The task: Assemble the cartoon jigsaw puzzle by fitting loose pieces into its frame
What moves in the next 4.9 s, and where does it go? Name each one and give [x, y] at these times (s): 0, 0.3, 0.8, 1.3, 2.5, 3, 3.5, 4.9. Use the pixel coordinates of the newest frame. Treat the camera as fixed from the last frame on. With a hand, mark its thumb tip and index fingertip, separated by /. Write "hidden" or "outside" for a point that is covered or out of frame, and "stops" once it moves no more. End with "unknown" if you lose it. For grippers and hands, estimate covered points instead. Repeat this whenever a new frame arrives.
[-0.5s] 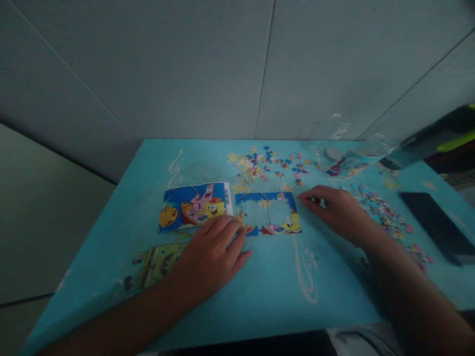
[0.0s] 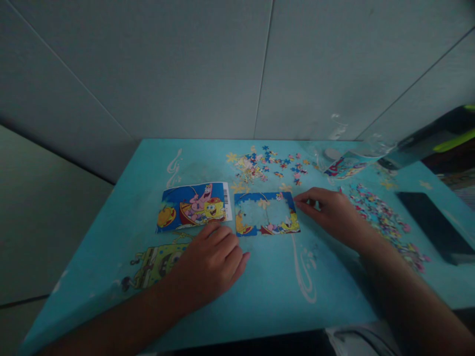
left hand: [247, 253]/[237, 259] [246, 254]/[237, 259] [247, 254]/[236, 262] [251, 258]/[236, 266] [249, 258]/[237, 267] [251, 260]/[236, 268] stops
right hand: [300, 203]/[294, 202] [297, 206]/[291, 204] [299, 205]/[292, 204] [298, 205]/[293, 204] [290, 220]/[287, 221] [284, 226]/[283, 226] stops

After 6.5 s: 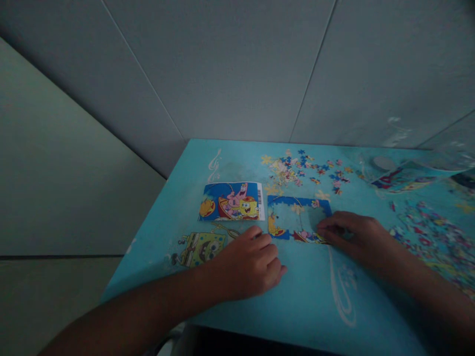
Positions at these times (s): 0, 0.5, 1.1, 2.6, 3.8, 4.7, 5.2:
left hand: [284, 268]/[267, 269] [284, 268]/[267, 269] [284, 268]/[267, 269] [279, 257]/[287, 238] [282, 258]/[287, 240] stops
right hand: [321, 232]/[318, 233] [322, 231]/[319, 233] [322, 232]/[318, 232] [306, 245]/[295, 242] [302, 246]/[294, 245] [303, 246]/[295, 245] [302, 244]/[295, 239]

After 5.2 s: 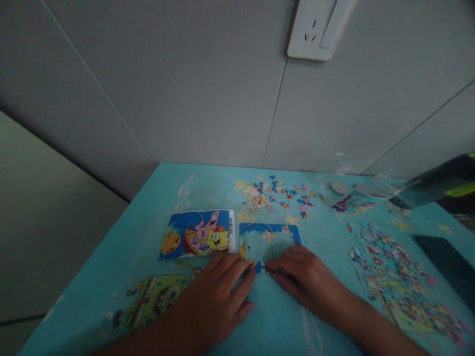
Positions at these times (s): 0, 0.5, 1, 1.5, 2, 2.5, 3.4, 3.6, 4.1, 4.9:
left hand: [252, 299]/[258, 273] [253, 300]/[258, 273] [257, 309]/[252, 299] [251, 308]/[237, 320] [244, 298]/[233, 317] [242, 293]/[232, 313] [243, 295]/[231, 313] stops
right hand: [273, 276]/[267, 270] [272, 274]/[268, 269] [283, 272]/[273, 261] [327, 246]/[318, 255] [335, 261]/[337, 274] [334, 259]/[340, 272] [330, 262]/[333, 275] [330, 262]/[332, 274] [330, 262]/[331, 275] [329, 263]/[328, 275]

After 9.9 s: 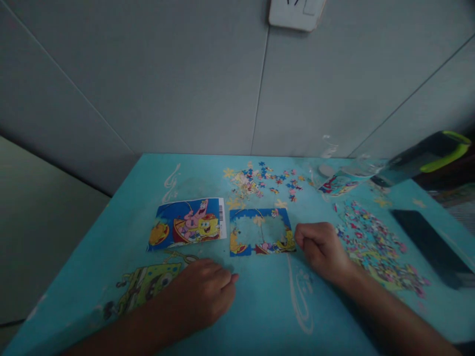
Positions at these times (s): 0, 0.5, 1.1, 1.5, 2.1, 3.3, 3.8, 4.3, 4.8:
SpongeBob reference picture card: [189, 222] [189, 222] [189, 222] [189, 222] [189, 222] [188, 221] [126, 190] [142, 197] [66, 173]
left hand: [234, 278]/[222, 296] [231, 279]/[227, 293] [232, 278]/[229, 291] [231, 277]/[227, 292] [231, 278]/[228, 292] [213, 232]/[211, 215] [119, 195]/[128, 170] [135, 193]/[144, 168] [19, 190]/[43, 159]
right hand: [308, 243]/[306, 254] [306, 245]/[302, 255] [305, 247]/[303, 257] [305, 247]/[303, 257] [305, 248]/[303, 257] [306, 245]/[302, 255] [297, 242]/[291, 252] [266, 258]/[259, 243] [268, 251]/[260, 246]

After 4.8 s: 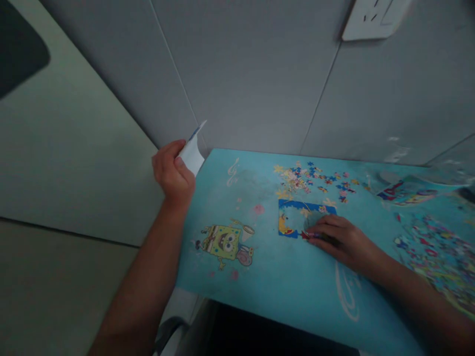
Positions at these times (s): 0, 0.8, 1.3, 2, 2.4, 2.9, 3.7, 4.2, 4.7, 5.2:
SpongeBob reference picture card: [190, 154] [251, 181] [259, 182] [248, 191] [248, 195] [244, 196] [241, 200] [246, 199] stops
left hand: [179, 159]/[182, 145] [249, 187]/[253, 175] [258, 190]/[259, 178] [261, 202]/[266, 190] [264, 205]/[267, 191] [263, 205]/[265, 200] [258, 215]/[263, 207] [267, 217]/[275, 215] [307, 253]/[313, 247] [294, 234]/[296, 233]
right hand: [313, 240]/[304, 235] [308, 241]/[305, 232] [304, 237]/[302, 229] [311, 246]/[306, 230] [333, 239]/[328, 222] [326, 247]/[319, 236] [324, 251]/[313, 245] [339, 237]/[328, 231] [357, 197]/[354, 194] [351, 193]/[350, 193]

